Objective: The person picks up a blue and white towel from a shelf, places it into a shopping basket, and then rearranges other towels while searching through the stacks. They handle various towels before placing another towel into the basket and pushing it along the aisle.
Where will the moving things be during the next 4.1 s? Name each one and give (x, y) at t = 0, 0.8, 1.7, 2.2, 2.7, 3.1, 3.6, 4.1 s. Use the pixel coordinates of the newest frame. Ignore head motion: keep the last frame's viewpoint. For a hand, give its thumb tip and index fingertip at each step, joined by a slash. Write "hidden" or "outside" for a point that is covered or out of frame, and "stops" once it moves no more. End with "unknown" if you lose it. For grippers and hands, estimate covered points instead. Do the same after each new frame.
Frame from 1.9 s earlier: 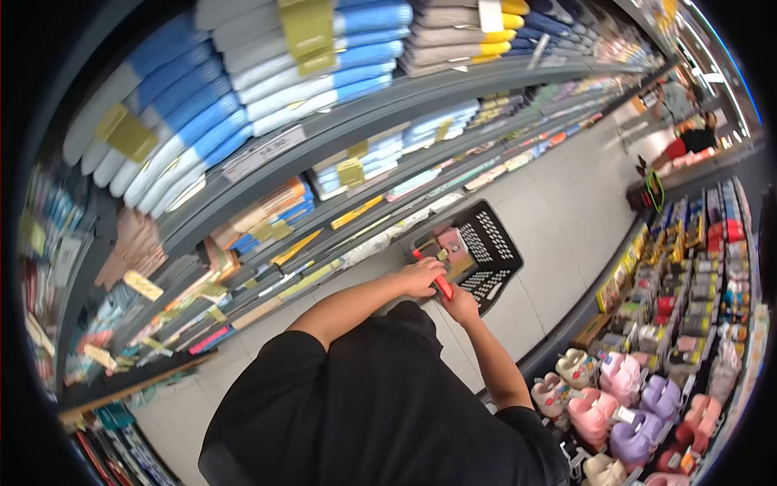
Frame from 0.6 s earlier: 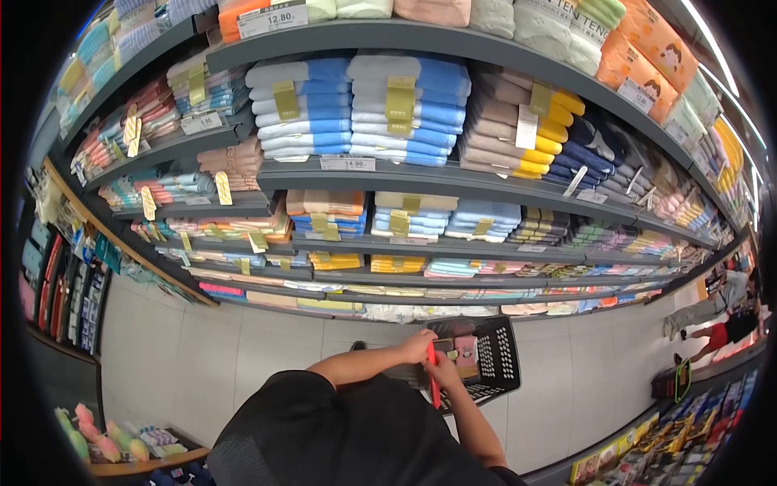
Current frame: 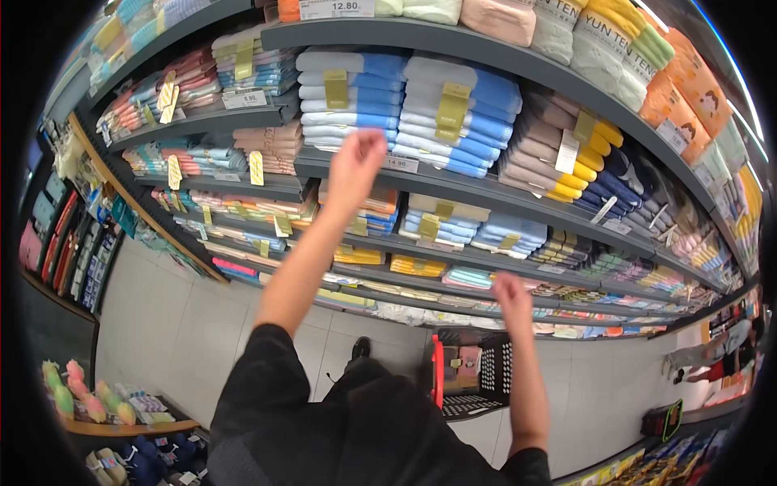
blue and white towel with yellow stripe: (464, 80) (465, 80) (466, 79) (466, 97) (474, 100) (451, 166) (449, 252) (446, 304)
left hand: (385, 146)/(379, 135) (421, 66)/(412, 56) (419, 69)/(421, 53) (396, 79)/(406, 82) (421, 106)/(428, 90) (397, 118)/(426, 121) (428, 192)/(460, 212) (459, 278)/(473, 286)
right hand: (497, 286)/(498, 277) (501, 96)/(517, 74) (508, 92)/(520, 80) (501, 128)/(516, 113) (502, 114)/(516, 97) (481, 210)/(511, 179) (496, 236)/(491, 224) (500, 302)/(496, 290)

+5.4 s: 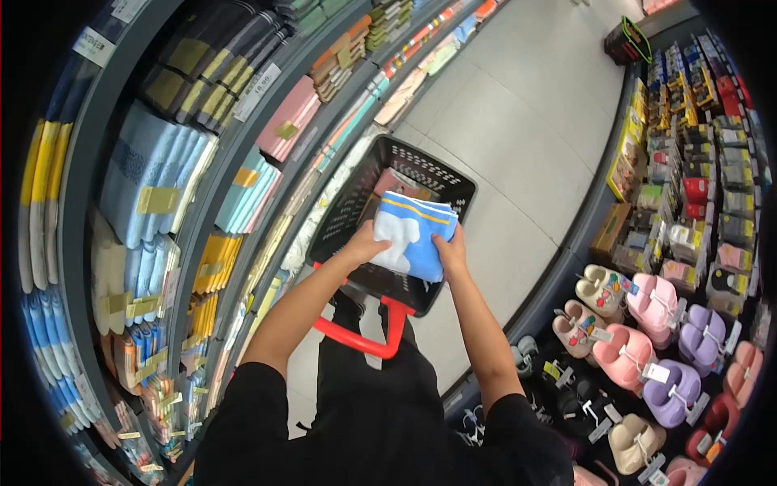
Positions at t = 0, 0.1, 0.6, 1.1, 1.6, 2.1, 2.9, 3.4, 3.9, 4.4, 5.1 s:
black shopping basket with red handle: (391, 225) (391, 225) (384, 225) (379, 247) (391, 241) stops
blue and white towel with yellow stripe: (413, 236) (417, 221) (410, 201) stops
left hand: (388, 244)/(382, 225) (390, 225)/(376, 206) (375, 297)/(369, 273) (344, 316)/(341, 305) (347, 353)/(337, 335) (128, 368)/(119, 360) (121, 331)/(124, 323) (102, 333)/(95, 325) (107, 322)/(102, 309) (131, 393)/(114, 394) (124, 383)/(117, 382)
right hand: (433, 234)/(449, 217) (435, 220)/(452, 205) (376, 293)/(383, 269) (349, 346)/(351, 333) (367, 349)/(371, 335) (201, 323)/(178, 300) (118, 273)/(112, 253) (126, 263)/(114, 245) (131, 274)/(129, 256) (142, 378)/(123, 380) (115, 353)/(111, 345)

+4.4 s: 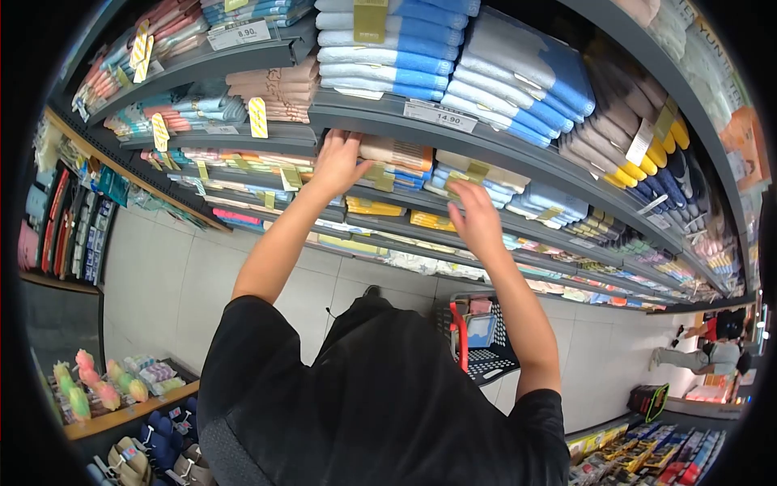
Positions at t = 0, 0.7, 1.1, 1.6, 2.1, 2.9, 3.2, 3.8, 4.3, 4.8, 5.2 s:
beige, orange and blue towel: (391, 153) (387, 150) (384, 154) (378, 148) (379, 148) (374, 152) (390, 152) (399, 156) (376, 152) stops
left hand: (368, 155)/(361, 125) (363, 138)/(349, 122) (364, 140)/(349, 116) (354, 168)/(354, 163) (367, 169)/(370, 164) (337, 139)/(350, 136) (354, 120)/(371, 115) (368, 106)/(390, 104) (337, 126)/(370, 117) (351, 184)/(355, 177) (349, 166)/(352, 161)
right hand: (453, 207)/(452, 184) (414, 142)/(411, 131) (401, 163)/(393, 139) (405, 154)/(405, 137) (402, 164)/(394, 134) (374, 138)/(386, 122) unknown

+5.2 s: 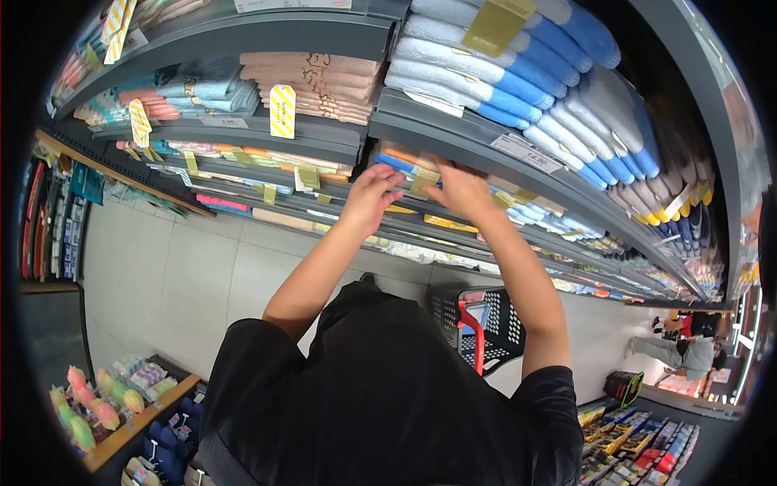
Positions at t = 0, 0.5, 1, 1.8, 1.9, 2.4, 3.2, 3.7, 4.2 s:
beige, orange and blue towel: (415, 162) (417, 158) (422, 156) (437, 159) (437, 160) hidden hidden hidden hidden
left hand: (391, 177)/(392, 170) (399, 168)/(400, 162) (421, 180)/(416, 174) (434, 122)/(437, 118) (427, 118)/(428, 113) (426, 161)/(433, 158) (409, 169)/(412, 157) (400, 176)/(398, 163) (414, 177)/(414, 156)
right hand: (427, 192)/(432, 149) (440, 192)/(443, 151) (444, 161)/(450, 145) (454, 155)/(458, 142) (456, 155)/(459, 142) (453, 148)/(456, 141) (447, 164)/(452, 150) (444, 156)/(449, 145) (448, 163)/(449, 149)

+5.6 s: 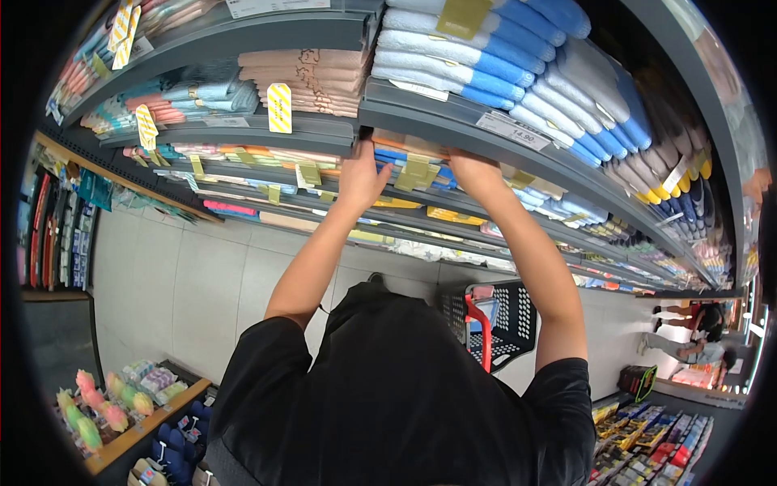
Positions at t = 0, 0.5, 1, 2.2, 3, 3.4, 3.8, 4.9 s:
left hand: (389, 168)/(371, 139) (397, 161)/(374, 138) (395, 159)/(378, 140) (390, 169)/(394, 161) (428, 164)/(430, 160) (438, 155)/(439, 151) (423, 127)/(427, 121) (404, 135)/(387, 120)
right hand: (449, 155)/(448, 138) (454, 145)/(458, 141) (435, 146)/(441, 137) (433, 156)/(441, 140) (434, 147)/(438, 139) (449, 133)/(457, 126) (435, 147)/(439, 132) (450, 132)/(455, 126)

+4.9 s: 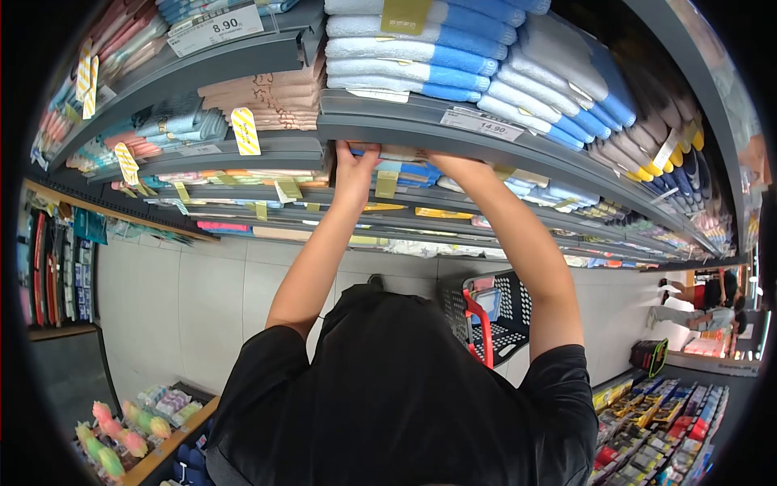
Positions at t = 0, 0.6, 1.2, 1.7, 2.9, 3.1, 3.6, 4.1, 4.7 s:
left hand: (374, 141)/(356, 127) (369, 186)/(359, 174) (393, 176)/(391, 169) (377, 159)/(383, 167) (351, 144)/(347, 140) (339, 141)/(340, 145) (343, 141)/(349, 140) (385, 173)/(343, 142) (371, 170)/(338, 138)
right hand: (422, 131)/(427, 123) (405, 168)/(394, 146) (408, 144)/(411, 140) (407, 152)/(404, 139) (439, 153)/(438, 150) (447, 154)/(440, 152) (438, 151)/(434, 146) (438, 160)/(441, 155) (451, 156)/(447, 146)

